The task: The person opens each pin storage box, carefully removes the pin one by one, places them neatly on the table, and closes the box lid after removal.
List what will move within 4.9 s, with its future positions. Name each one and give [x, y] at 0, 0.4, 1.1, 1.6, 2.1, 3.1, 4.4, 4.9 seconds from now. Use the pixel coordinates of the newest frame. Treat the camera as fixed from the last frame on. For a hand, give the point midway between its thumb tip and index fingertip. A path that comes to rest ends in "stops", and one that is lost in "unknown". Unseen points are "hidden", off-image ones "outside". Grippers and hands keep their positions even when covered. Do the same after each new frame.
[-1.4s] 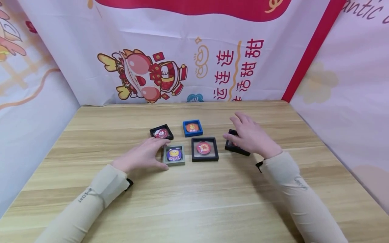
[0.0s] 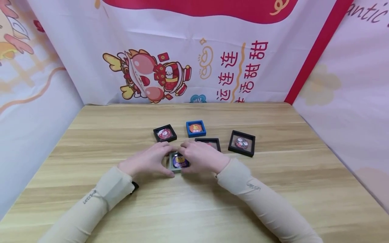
right hand: [177, 161] [178, 164] [179, 169] [171, 162] [178, 167] [176, 165] [176, 163] [174, 159]

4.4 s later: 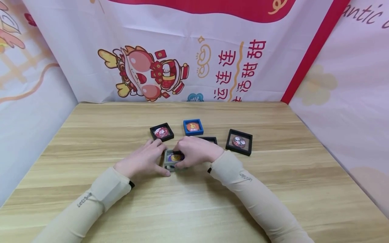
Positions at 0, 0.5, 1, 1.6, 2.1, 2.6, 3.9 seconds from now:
right hand: [173, 162] [171, 158] [168, 149] [168, 148] [167, 149] [169, 143] [172, 146]

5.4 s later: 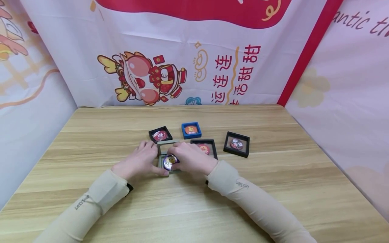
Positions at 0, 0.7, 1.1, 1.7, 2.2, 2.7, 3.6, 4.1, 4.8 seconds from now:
purple round pin: [171, 162] [175, 162] [194, 163] [201, 173] stops
right hand: [167, 162] [171, 157] [189, 157] [198, 167] [195, 164] [176, 141] [173, 142] [173, 145] [174, 148]

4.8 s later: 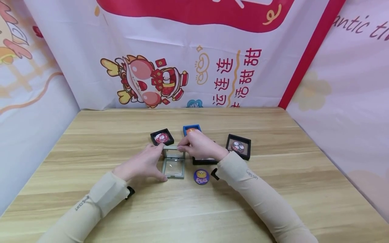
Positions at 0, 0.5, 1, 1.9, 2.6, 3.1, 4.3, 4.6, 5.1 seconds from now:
large black pin box: [205, 159] [205, 159] [205, 159] [205, 159] [205, 159] [205, 159] [205, 159] [209, 152] [209, 152]
left hand: [164, 165] [167, 165] [166, 165] [167, 163] [168, 163] [167, 163] [170, 153] [181, 153] [189, 150]
right hand: [175, 150] [175, 153] [174, 160] [176, 164] [174, 160] [174, 161] [193, 145] [199, 150] [201, 151]

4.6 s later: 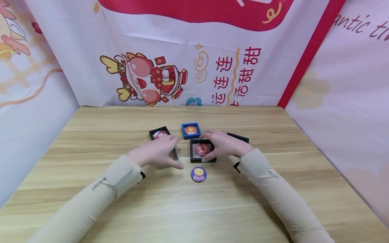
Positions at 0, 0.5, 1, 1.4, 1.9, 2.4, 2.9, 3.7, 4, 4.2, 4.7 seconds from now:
red round pin: [202, 150] [202, 150] [200, 150] [199, 151] [198, 150] [197, 150] [195, 149] stops
left hand: [179, 151] [187, 148] [192, 148] [193, 148] [191, 150] [188, 157] [188, 156] [187, 151] [185, 157] [186, 156] [187, 151]
right hand: [197, 148] [199, 150] [195, 149] [195, 151] [196, 158] [195, 160] [196, 161] [195, 161] [194, 160] [193, 161] [192, 157]

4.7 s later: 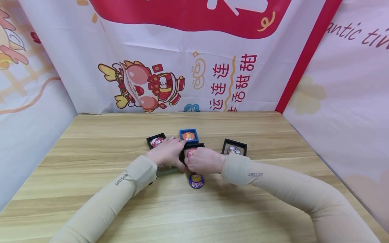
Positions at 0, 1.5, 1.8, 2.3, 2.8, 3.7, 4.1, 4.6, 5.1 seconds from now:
right hand: [190, 163] [190, 160] [191, 157] [194, 156] [197, 153] [197, 149] [197, 144] [200, 133] [200, 131]

